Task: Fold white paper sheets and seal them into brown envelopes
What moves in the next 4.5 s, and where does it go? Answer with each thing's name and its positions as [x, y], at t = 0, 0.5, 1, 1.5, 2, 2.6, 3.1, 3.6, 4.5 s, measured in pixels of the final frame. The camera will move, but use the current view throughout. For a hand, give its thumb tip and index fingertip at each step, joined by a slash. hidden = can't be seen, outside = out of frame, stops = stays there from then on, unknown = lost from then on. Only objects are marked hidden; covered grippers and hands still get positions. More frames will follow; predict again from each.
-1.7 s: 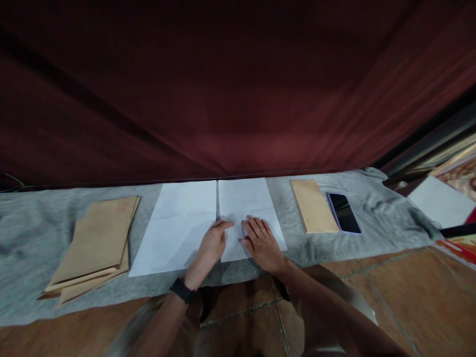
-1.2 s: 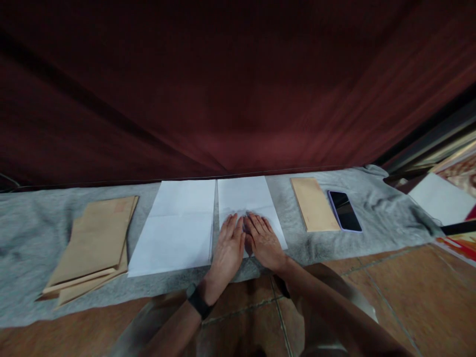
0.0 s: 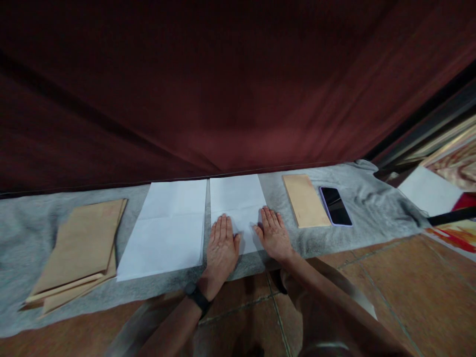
left hand: [237, 235]/[230, 217] [239, 230]/[239, 212] [241, 230]/[233, 213] [239, 231]/[231, 214] [225, 234]/[229, 216] [258, 260]/[254, 239] [251, 257]/[245, 233] [233, 244]/[226, 224] [244, 248]/[242, 227]
right hand: [255, 227]/[261, 210] [242, 226]/[242, 211] [252, 226]/[257, 207] [260, 224]/[264, 207] [264, 223]/[266, 208] [247, 241]/[240, 222] unknown

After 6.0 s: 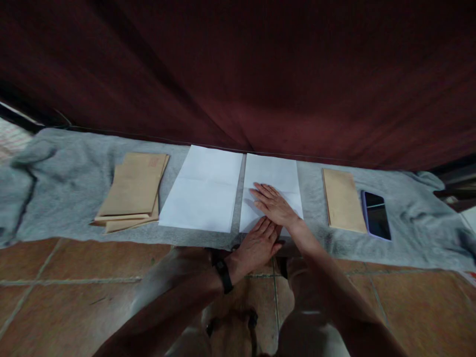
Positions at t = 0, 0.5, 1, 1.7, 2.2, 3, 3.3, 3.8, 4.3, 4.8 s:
left hand: [281, 245]/[281, 226] [284, 246]/[282, 224] [284, 245]/[283, 224] [282, 243]/[282, 224] [272, 215]/[277, 199] [258, 200]/[251, 186] [253, 201]/[251, 190] [248, 200]/[251, 188] [251, 209]/[258, 200] [255, 208]/[255, 207]
right hand: [255, 203]/[251, 192] [253, 186]/[250, 176] [255, 169]/[257, 157] [290, 175]/[295, 164] [276, 193]/[280, 180] [296, 199]/[301, 187] [303, 203]/[300, 198] unknown

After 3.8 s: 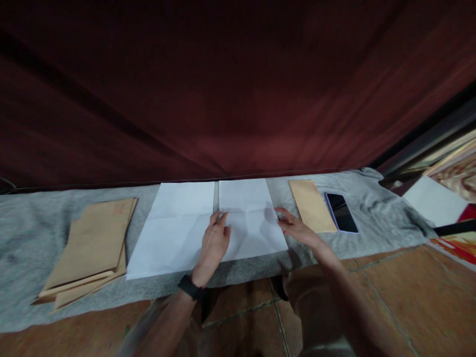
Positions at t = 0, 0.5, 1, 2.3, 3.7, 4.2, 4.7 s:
white paper sheet: [248, 213] [252, 216] [251, 214] [250, 211] [252, 223] stops
left hand: [225, 227]/[226, 214] [228, 236]/[233, 225] [229, 235]/[231, 234] [226, 221]/[223, 229] [226, 230]/[224, 238] [226, 231]/[223, 235] [226, 231]/[218, 223]

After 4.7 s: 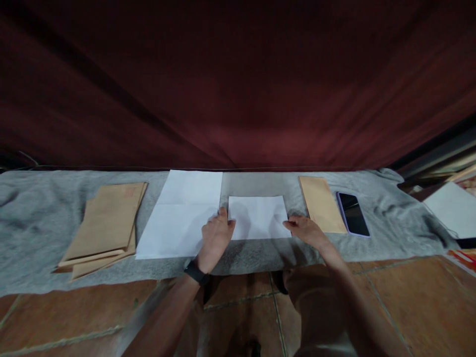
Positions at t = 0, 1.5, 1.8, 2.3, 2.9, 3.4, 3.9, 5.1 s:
left hand: [232, 221]/[224, 213] [255, 236]/[255, 217] [250, 234]/[249, 215] [245, 232]/[245, 214] [254, 241]/[258, 224] stops
right hand: [286, 223]/[287, 231] [255, 226]/[253, 211] [258, 226]/[255, 211] [273, 223]/[271, 209] [259, 241]/[256, 226] [287, 234]/[286, 221] [278, 231]/[274, 218] [278, 234]/[275, 221]

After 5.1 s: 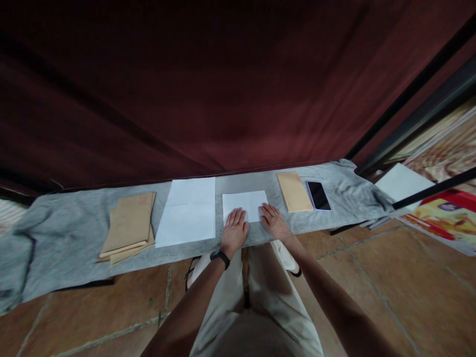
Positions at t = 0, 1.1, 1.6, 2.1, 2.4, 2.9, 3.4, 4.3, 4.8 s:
left hand: [245, 223]/[245, 212] [246, 218]/[247, 206] [246, 213]/[244, 200] [242, 206]/[243, 196] [243, 206]/[240, 196] [241, 210]/[237, 199] [246, 226]/[248, 214] [247, 226]/[248, 214] [245, 233]/[243, 218]
right hand: [263, 218]/[259, 209] [258, 215]/[256, 205] [251, 211]/[250, 202] [249, 203]/[247, 195] [247, 203]/[247, 195] [258, 205]/[258, 196] [256, 220]/[251, 209] [255, 224]/[254, 210] [265, 225]/[266, 210]

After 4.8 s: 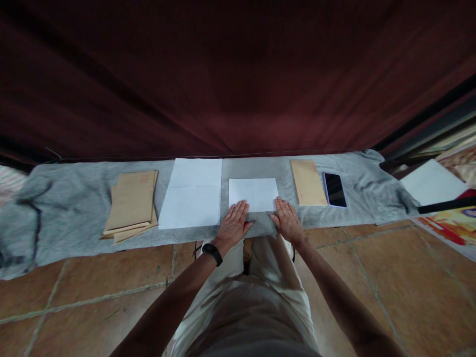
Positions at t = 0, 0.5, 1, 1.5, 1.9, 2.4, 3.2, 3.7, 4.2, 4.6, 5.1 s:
white paper sheet: [254, 194] [254, 194] [254, 194] [254, 194] [254, 194] [254, 194] [251, 197] [258, 172] [250, 196] stops
left hand: [251, 223]/[249, 207] [247, 223]/[246, 208] [248, 223]/[246, 207] [247, 216]/[246, 201] [250, 203]/[248, 190] [247, 201]/[240, 187] [257, 214]/[255, 200] [259, 191]/[260, 187] [247, 204]/[255, 202] [248, 210]/[253, 205] [254, 201]/[246, 188]
right hand: [272, 217]/[276, 201] [244, 216]/[243, 202] [250, 205]/[250, 193] [253, 202]/[252, 190] [254, 202]/[252, 191] [263, 202]/[263, 190] [275, 203]/[272, 201] [277, 186]/[268, 188] [266, 210]/[262, 201] [257, 205]/[254, 192] [250, 201]/[249, 188]

